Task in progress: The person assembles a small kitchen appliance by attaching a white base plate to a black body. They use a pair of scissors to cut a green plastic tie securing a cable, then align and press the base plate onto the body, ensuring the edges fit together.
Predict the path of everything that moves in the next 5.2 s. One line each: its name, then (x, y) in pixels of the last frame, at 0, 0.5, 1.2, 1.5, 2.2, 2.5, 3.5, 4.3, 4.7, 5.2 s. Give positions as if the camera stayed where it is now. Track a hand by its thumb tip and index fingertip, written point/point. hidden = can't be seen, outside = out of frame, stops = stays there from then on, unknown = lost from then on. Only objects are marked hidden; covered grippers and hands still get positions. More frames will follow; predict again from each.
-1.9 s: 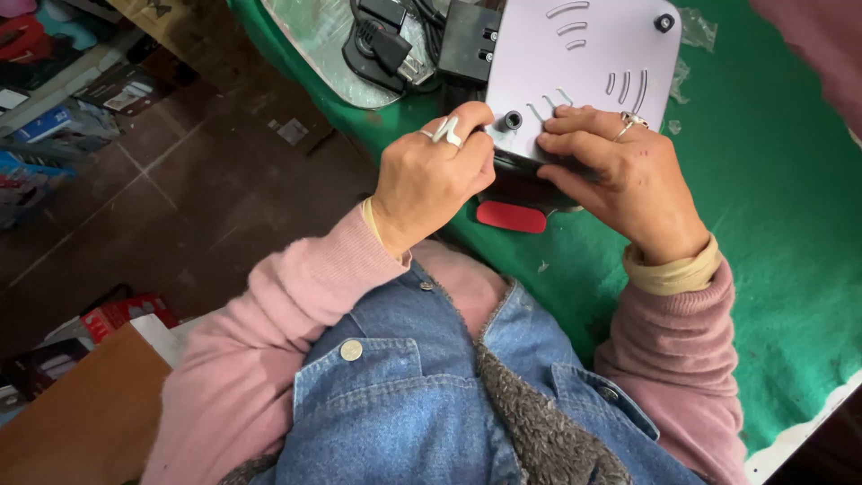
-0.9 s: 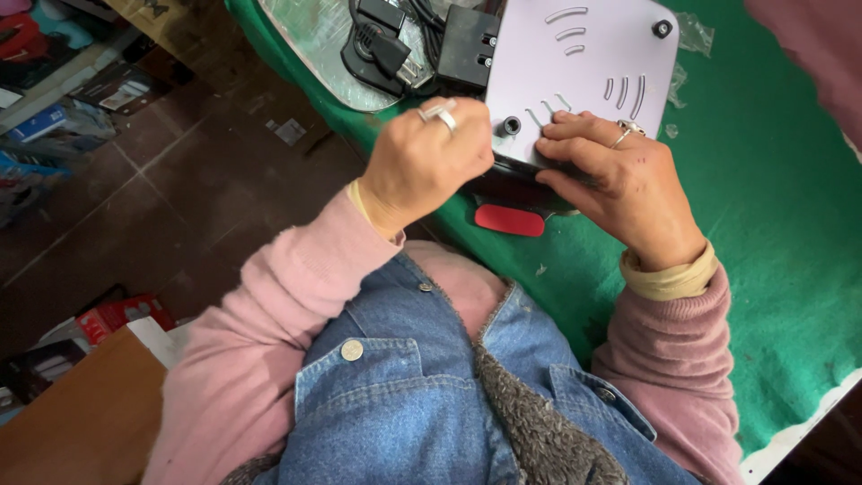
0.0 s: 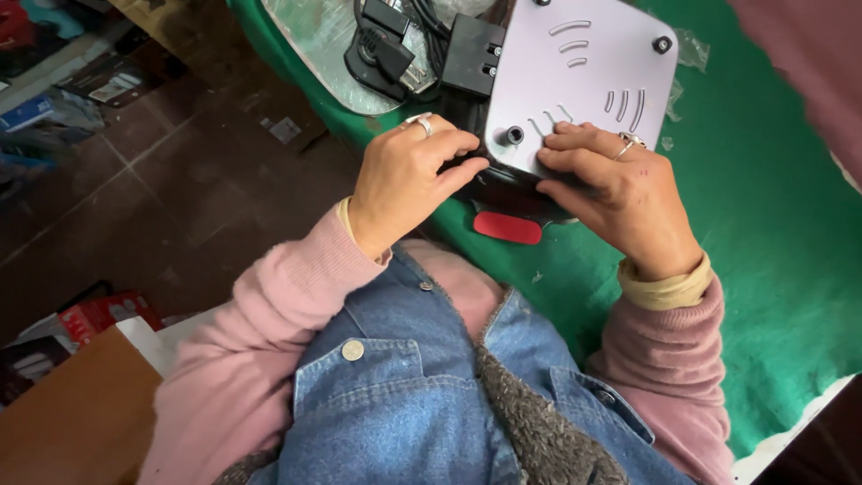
left hand: (482, 160)/(470, 145) (477, 161)/(470, 153) (480, 171)/(472, 167) (480, 163)/(474, 163) (436, 151)/(434, 121) (469, 154)/(465, 139) (426, 138)/(422, 123) (471, 165)/(456, 152) (482, 165)/(467, 165) (488, 178)/(481, 175)

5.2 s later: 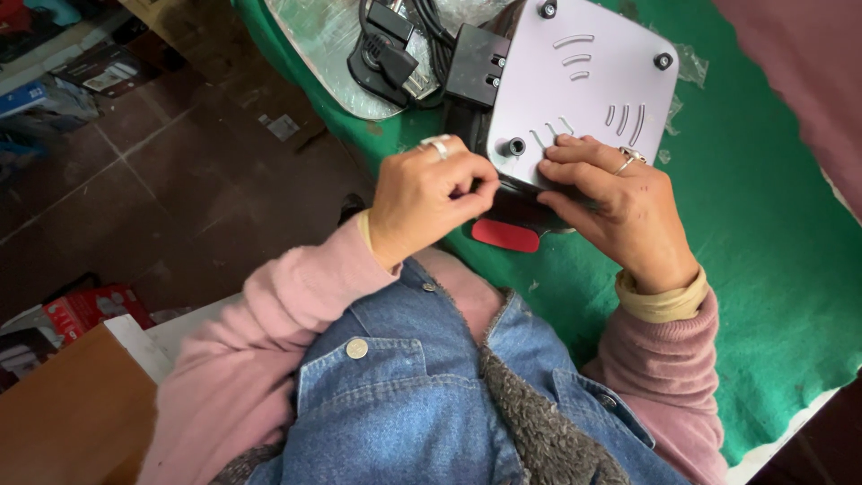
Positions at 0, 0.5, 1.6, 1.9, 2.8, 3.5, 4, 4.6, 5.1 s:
small green-handled scissors: hidden hidden hidden hidden hidden (641, 211) (641, 211) (641, 211) (664, 186)
left hand: (491, 184)/(485, 181) (480, 164)/(495, 148) (505, 194)/(486, 151) (496, 183)/(493, 151) (504, 182)/(496, 168) (498, 186)/(494, 171) (505, 191)/(493, 172) stops
right hand: (548, 198)/(547, 169) (547, 199)/(547, 170) (544, 201)/(547, 175) (545, 201)/(545, 175) (544, 203)/(547, 176) (706, 152)/(712, 133) (636, 194)/(652, 196) (670, 156)/(681, 156) (653, 197)/(670, 188)

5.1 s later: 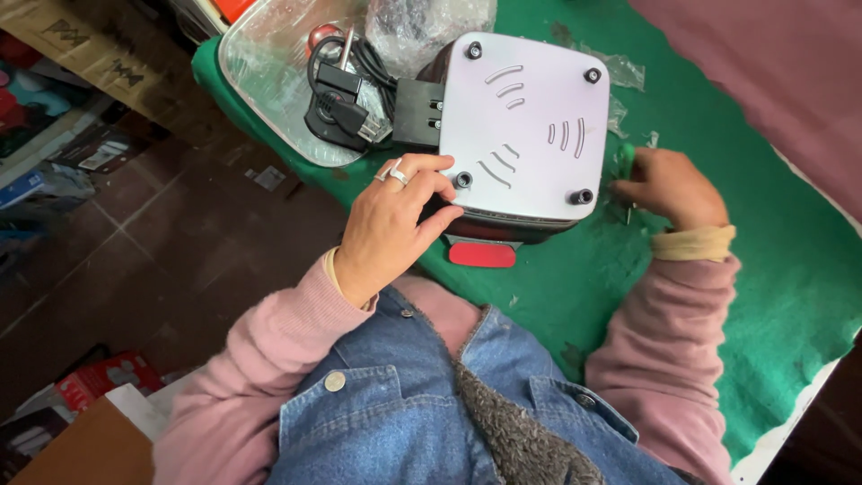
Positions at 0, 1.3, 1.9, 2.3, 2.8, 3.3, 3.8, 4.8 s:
small green-handled scissors: (626, 182) (734, 147) (515, 193) (509, 191) (507, 192) (506, 193) (506, 193) (504, 200)
right hand: (618, 193)/(634, 183) (760, 137)/(735, 127) (509, 205)/(520, 182) (501, 204)/(521, 182) (498, 204)/(519, 187) (497, 205)/(518, 185) (496, 206)/(517, 187) (497, 214)/(517, 193)

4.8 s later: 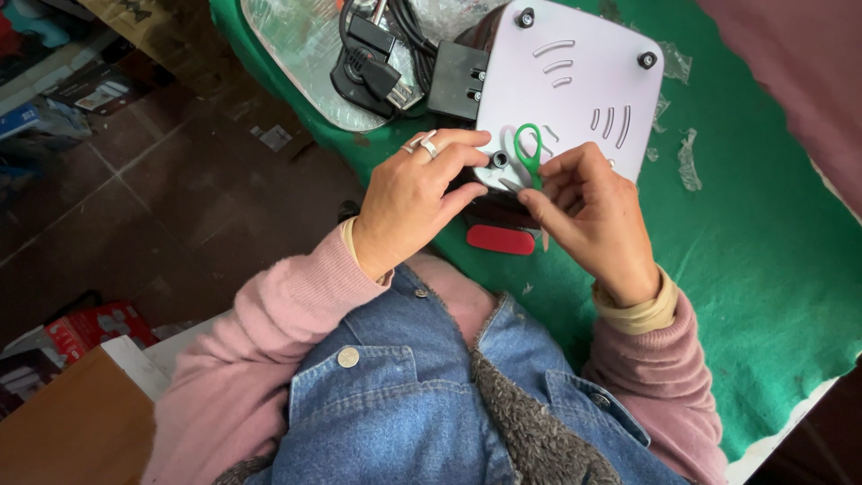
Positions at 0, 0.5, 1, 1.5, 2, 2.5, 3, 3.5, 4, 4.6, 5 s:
right hand: (525, 197)/(550, 176) (525, 191)/(550, 172) (522, 194)/(549, 173) (525, 195)/(551, 174) (525, 190)/(552, 173) (520, 188)/(550, 168) (527, 190)/(554, 166) (524, 191)/(553, 166) (520, 189)/(553, 162) (525, 189)/(557, 161) (528, 194)/(560, 162)

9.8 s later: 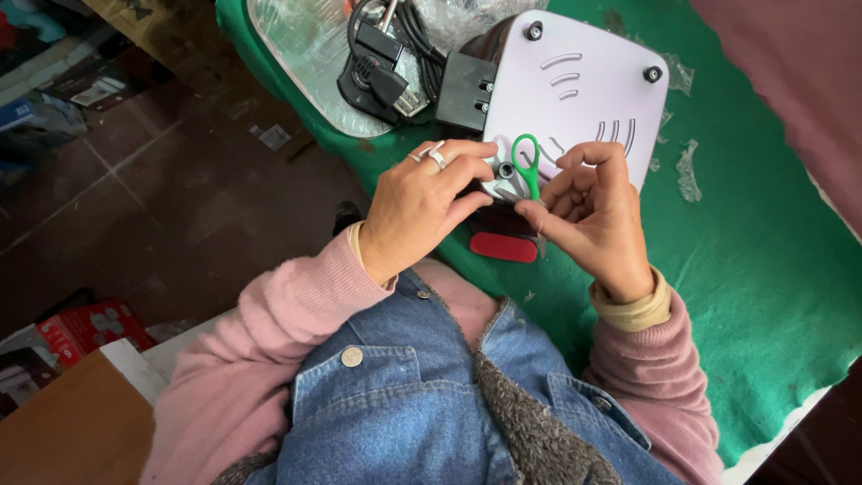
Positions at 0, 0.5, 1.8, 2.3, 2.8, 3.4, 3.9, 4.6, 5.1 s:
right hand: (523, 209)/(567, 165) (523, 211)/(566, 178) (524, 200)/(567, 159) (522, 200)/(569, 158) (527, 201)/(574, 157) (538, 203)/(589, 161) (525, 204)/(571, 160) (534, 212)/(579, 162) (527, 204)/(572, 158)

